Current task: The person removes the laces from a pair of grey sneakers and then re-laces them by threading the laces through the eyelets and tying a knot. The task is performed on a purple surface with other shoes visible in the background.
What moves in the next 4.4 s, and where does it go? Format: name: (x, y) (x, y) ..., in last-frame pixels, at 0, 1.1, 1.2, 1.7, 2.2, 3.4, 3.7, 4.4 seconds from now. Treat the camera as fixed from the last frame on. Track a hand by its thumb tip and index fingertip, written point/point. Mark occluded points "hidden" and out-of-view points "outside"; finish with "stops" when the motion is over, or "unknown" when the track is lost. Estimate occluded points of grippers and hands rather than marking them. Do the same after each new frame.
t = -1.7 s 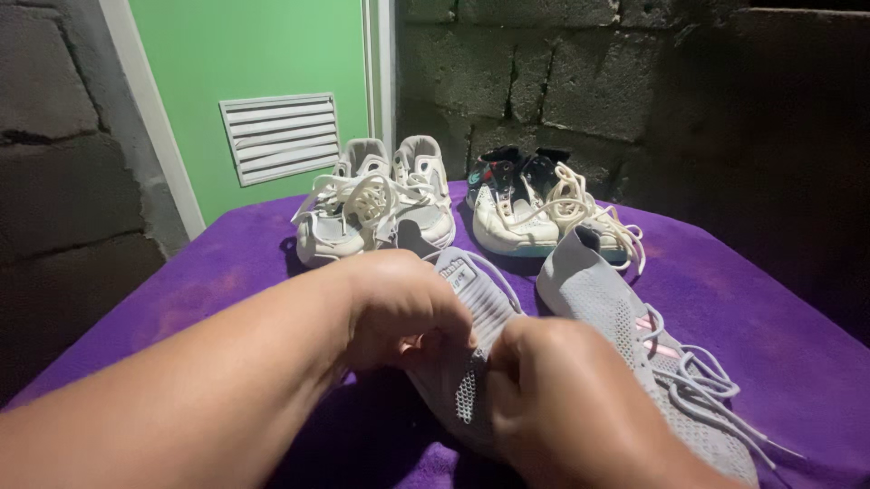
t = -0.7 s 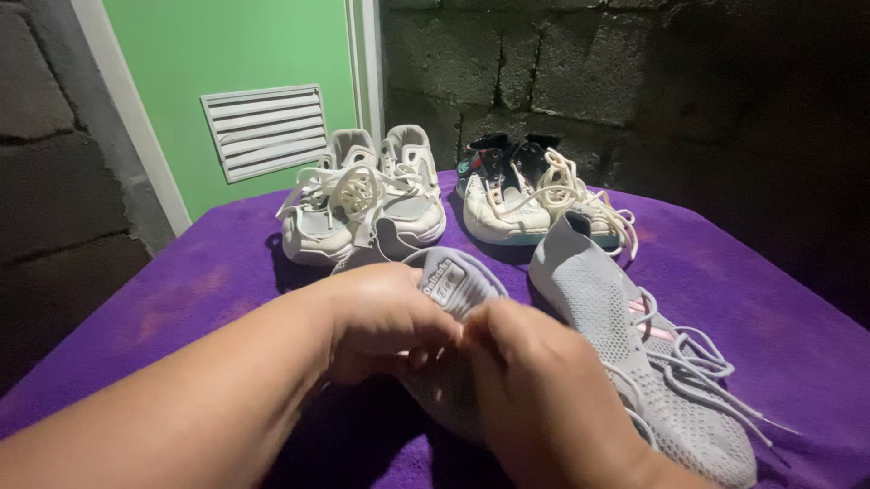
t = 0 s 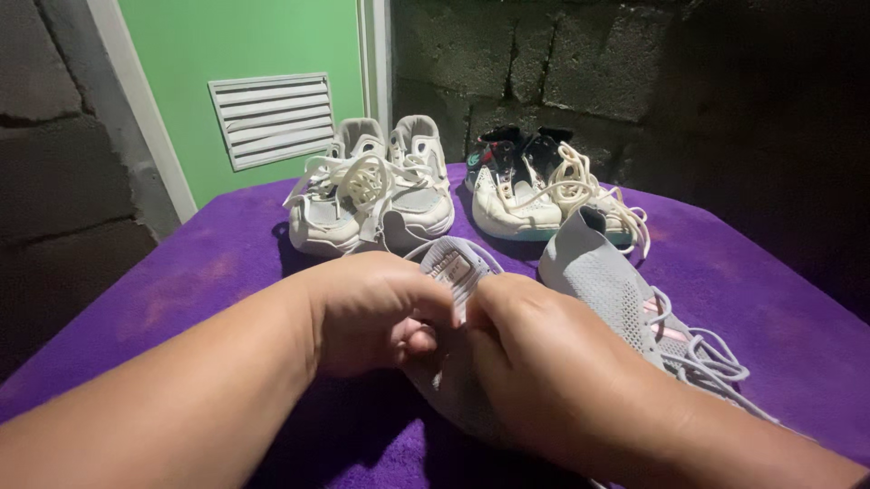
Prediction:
grey knit sneaker with pink stripes: (455, 340) (473, 309) (474, 304) (468, 305) (470, 308) (466, 306) (460, 308) (464, 330)
grey shoelace: (489, 269) (495, 313) (493, 307) (485, 308) (485, 312) (456, 298) stops
left hand: (462, 316)/(456, 314) (469, 286)/(474, 269) (465, 273)/(465, 258) (469, 298)/(469, 277) (458, 301)/(462, 279) (406, 239)/(391, 240) (392, 225)/(385, 212) (481, 160)/(487, 161)
right hand: (474, 336)/(488, 343) (508, 344)/(507, 342) (497, 328)/(497, 332) (485, 321)/(498, 315) (483, 317)/(498, 311) (475, 383)/(537, 253) (467, 389)/(525, 258) (495, 333)/(556, 316)

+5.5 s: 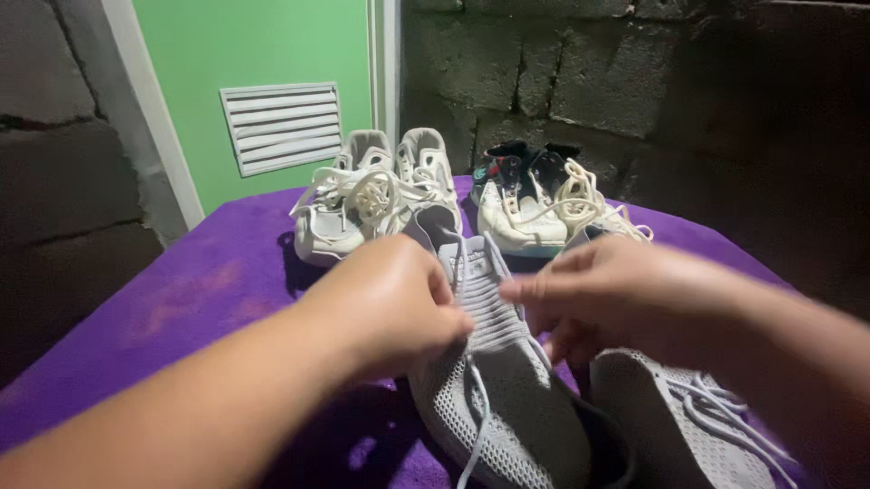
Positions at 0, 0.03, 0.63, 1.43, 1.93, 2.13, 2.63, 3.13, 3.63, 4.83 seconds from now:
grey knit sneaker with pink stripes: (489, 350) (490, 352) (488, 347) (502, 357) (477, 352) (473, 347) (470, 333) (458, 345) (488, 352) (491, 337)
grey shoelace: (473, 359) (471, 357) (474, 343) (493, 306) (457, 325) (459, 309) (472, 270) (492, 277) (525, 298) (526, 304)
left hand: (469, 315)/(439, 318) (469, 311)/(438, 316) (473, 328)/(435, 323) (475, 341)/(446, 328) (454, 279)/(440, 282) (458, 321)/(448, 322) (454, 281)/(442, 284) (470, 303)/(465, 302) (514, 280)/(501, 276) (485, 324)/(468, 320)
right hand: (509, 292)/(533, 325) (505, 305)/(531, 337) (508, 278)/(528, 301) (514, 299)/(522, 312) (513, 297)/(508, 314) (511, 324)/(504, 330) (504, 290)/(505, 298) (487, 304)/(478, 304) (537, 281)/(521, 272) (562, 396)/(568, 430)

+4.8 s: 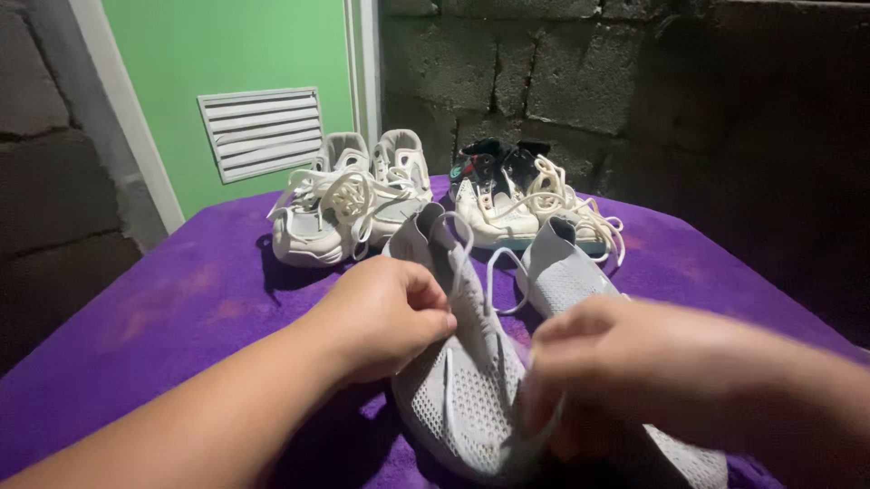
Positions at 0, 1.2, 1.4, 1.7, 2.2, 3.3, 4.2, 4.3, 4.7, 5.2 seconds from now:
grey knit sneaker with pink stripes: (459, 340) (462, 346) (459, 351) (456, 353) (461, 358) (449, 354) stops
grey shoelace: (489, 306) (493, 352) (484, 354) (480, 364) (492, 312) (450, 275) (471, 253) (466, 262) (514, 260) (485, 241)
left hand: (453, 327)/(437, 324) (460, 337)/(439, 338) (450, 316)/(441, 312) (423, 269)/(419, 278) (448, 344)/(446, 336) (486, 228)/(469, 261) (455, 104)/(459, 118) (461, 99)/(465, 118) (476, 98)/(472, 121) (494, 62)/(482, 114)
right hand: (523, 393)/(532, 425) (494, 302)/(505, 320) (483, 274)/(487, 301) (479, 292)/(491, 308) (500, 225)/(496, 229) (477, 252)/(465, 252) (504, 305)/(495, 325) (501, 263)/(474, 263) (487, 191)/(469, 217) (485, 126)/(471, 143)

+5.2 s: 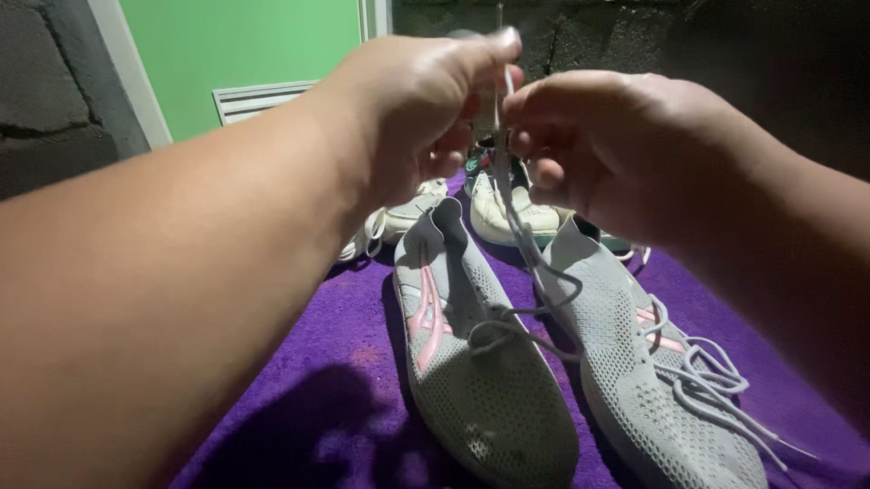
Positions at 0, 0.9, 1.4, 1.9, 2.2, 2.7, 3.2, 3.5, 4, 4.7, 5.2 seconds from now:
grey knit sneaker with pink stripes: (473, 344) (473, 344) (486, 332) (497, 335) (498, 337) (488, 329) (493, 323) (489, 329) (486, 330) (485, 340) (485, 340)
grey shoelace: (517, 224) (491, 321) (471, 296) (505, 319) (509, 298) (491, 322) (512, 309) (510, 312) (478, 336) (486, 272) (525, 216)
left hand: (535, 31)/(519, 89) (443, 273)/(446, 263) (409, 277)/(415, 245) (490, 342)/(484, 335) (514, 311)/(502, 310) (487, 357)/(461, 316) (503, 264)/(475, 285) (510, 250)/(475, 256) (467, 282)/(432, 349) (481, 223)/(474, 234) (502, 124)/(501, 141)
right hand: (521, 102)/(506, 121) (537, 299)/(526, 299) (513, 286)/(519, 304) (516, 281)/(521, 297) (521, 276)/(522, 293) (527, 307)/(526, 319) (515, 332)/(545, 336) (523, 366)/(551, 372) (492, 290)/(526, 318) (491, 249)/(484, 242) (532, 213)/(500, 245)

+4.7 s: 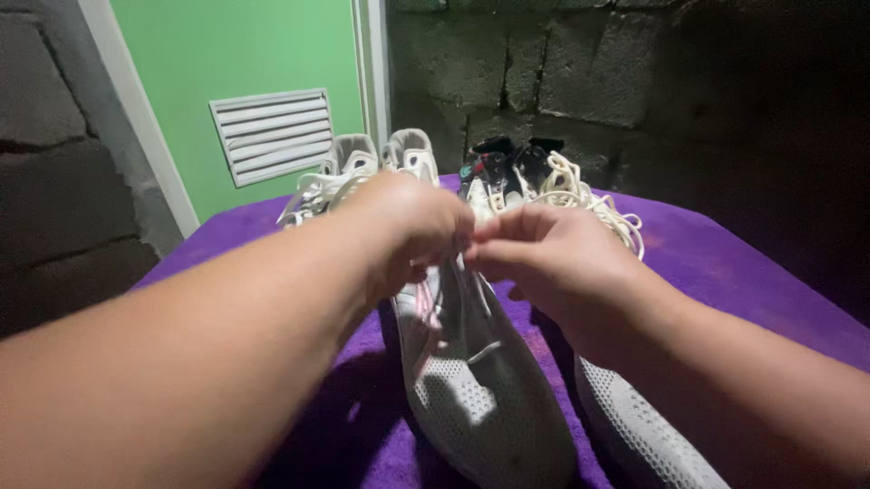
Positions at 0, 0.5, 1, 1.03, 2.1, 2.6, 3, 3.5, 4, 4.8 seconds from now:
grey shoelace: (476, 283) (510, 228) (511, 251) (516, 251) (523, 256) (532, 265) (526, 262) (455, 209) (439, 237) (467, 312)
left hand: (470, 234)/(464, 246) (485, 140)/(485, 156) (497, 147)/(490, 166) (502, 145)/(494, 164) (501, 149)/(499, 173) (536, 170)/(532, 199) (532, 184)/(534, 208) (445, 244)/(429, 260) (399, 171)/(409, 185) (451, 327)/(443, 324)
right hand: (479, 261)/(473, 254) (517, 225)/(488, 256) (516, 226)/(488, 253) (518, 217)/(491, 242) (547, 183)/(527, 163) (554, 116)/(523, 156) (550, 161)/(526, 176) (603, 111)/(582, 126) (545, 187)/(541, 198) (491, 336)/(510, 338)

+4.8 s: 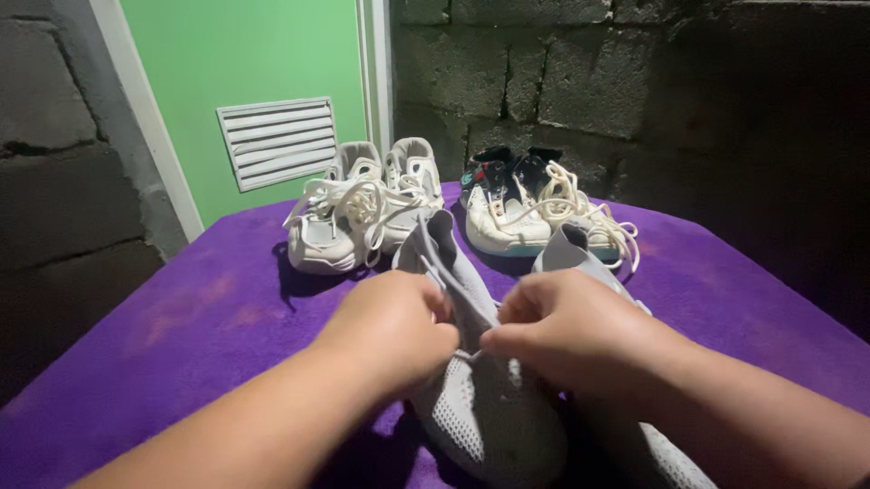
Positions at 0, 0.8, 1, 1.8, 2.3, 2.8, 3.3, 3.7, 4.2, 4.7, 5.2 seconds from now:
grey knit sneaker with pink stripes: (476, 350) (479, 356) (490, 351) (475, 357) (477, 361) (475, 367) (481, 364) (480, 363) (475, 362) (484, 362) (485, 367)
grey shoelace: (465, 319) (511, 264) (522, 309) (528, 315) (538, 316) (497, 278) (526, 312) (586, 348) (591, 330) (600, 340) (578, 372)
left hand: (450, 334)/(441, 331) (471, 263)/(445, 292) (465, 273)/(442, 276) (462, 308)/(446, 300) (468, 282)/(457, 294) (486, 196)/(477, 213) (477, 324)/(494, 306) (440, 332)/(462, 329) (552, 200)/(573, 159) (459, 356)/(445, 329) (475, 323)/(445, 318)
right hand: (488, 343)/(507, 345) (516, 280)/(506, 295) (551, 252)/(540, 270) (536, 210)/(558, 218) (539, 209)/(531, 216) (510, 250)/(499, 272) (543, 202)/(527, 198) (547, 198)/(515, 210) (551, 256)/(533, 273) (561, 219)/(544, 228) (528, 259)/(512, 266)

